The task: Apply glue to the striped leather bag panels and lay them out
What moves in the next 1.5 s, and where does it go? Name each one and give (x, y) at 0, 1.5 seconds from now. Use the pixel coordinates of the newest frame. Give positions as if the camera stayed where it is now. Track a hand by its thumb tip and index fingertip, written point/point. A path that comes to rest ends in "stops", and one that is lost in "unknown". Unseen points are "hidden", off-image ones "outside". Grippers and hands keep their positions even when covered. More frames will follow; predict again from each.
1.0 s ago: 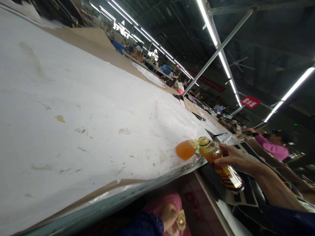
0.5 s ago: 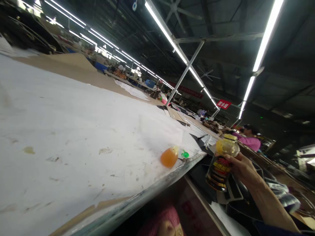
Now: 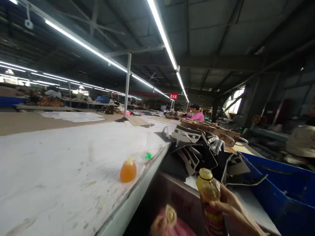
large plastic bottle with dark label: (212, 205) (228, 231)
yellowish bottle cap: (171, 215) (220, 201)
left hand: (167, 208)/(169, 219) (181, 206)/(175, 202)
right hand: (210, 199)/(202, 176) (221, 227)/(222, 205)

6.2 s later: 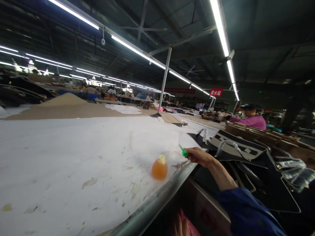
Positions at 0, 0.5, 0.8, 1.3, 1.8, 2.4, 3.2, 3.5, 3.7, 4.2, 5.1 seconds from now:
amber glue squeeze bottle: (159, 168) (159, 168) (160, 166) (164, 173) (172, 189) outside outside outside outside outside outside
green nozzle cap: (185, 153) (204, 165) (237, 199) (234, 203) (201, 193) (281, 233) outside outside outside outside outside
right hand: (179, 149)/(184, 155) (207, 168)/(201, 167) (245, 203)/(229, 195) (239, 206)/(224, 196) (209, 197)/(195, 191) outside/(254, 215) outside outside outside outside outside

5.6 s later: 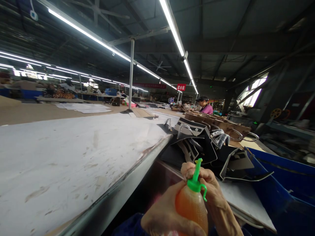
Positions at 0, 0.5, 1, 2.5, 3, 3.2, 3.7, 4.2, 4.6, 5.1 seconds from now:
amber glue squeeze bottle: (191, 210) (189, 202) (188, 203) hidden hidden hidden (179, 205) (174, 179) (175, 192) (185, 209)
green nozzle cap: (195, 183) (191, 173) (188, 172) (192, 183) (189, 182) (187, 181) (180, 172) (177, 163) (175, 166) (187, 182)
left hand: outside/(207, 196) (213, 232)/(200, 188) (210, 219)/(200, 189) unknown
right hand: (201, 182)/(186, 183) (200, 179)/(191, 168) (192, 172)/(181, 175) (198, 184)/(181, 180) (200, 183)/(179, 186) (196, 180)/(179, 183) (185, 174)/(172, 175) (170, 162)/(180, 168) (196, 155)/(185, 150) (193, 184)/(178, 185)

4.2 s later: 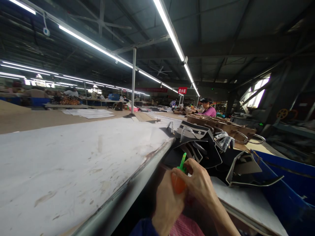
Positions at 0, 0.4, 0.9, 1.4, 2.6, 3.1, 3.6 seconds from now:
amber glue squeeze bottle: (179, 184) (180, 196) (190, 214) (177, 184) (177, 197) (192, 219) (183, 198)
green nozzle cap: (181, 167) (179, 170) (191, 186) (179, 169) (176, 175) (193, 193) (187, 178)
left hand: (188, 186)/(179, 180) (193, 201)/(187, 186) (195, 235)/(211, 228) (188, 183)/(180, 180) (192, 200)/(186, 186) (201, 222)/(211, 214) (203, 208)/(190, 185)
right hand: (174, 166)/(184, 172) (200, 158)/(188, 153) (197, 188)/(182, 190) (176, 170)/(182, 174) (188, 174)/(181, 166) (196, 202)/(186, 198) (177, 177)/(187, 184)

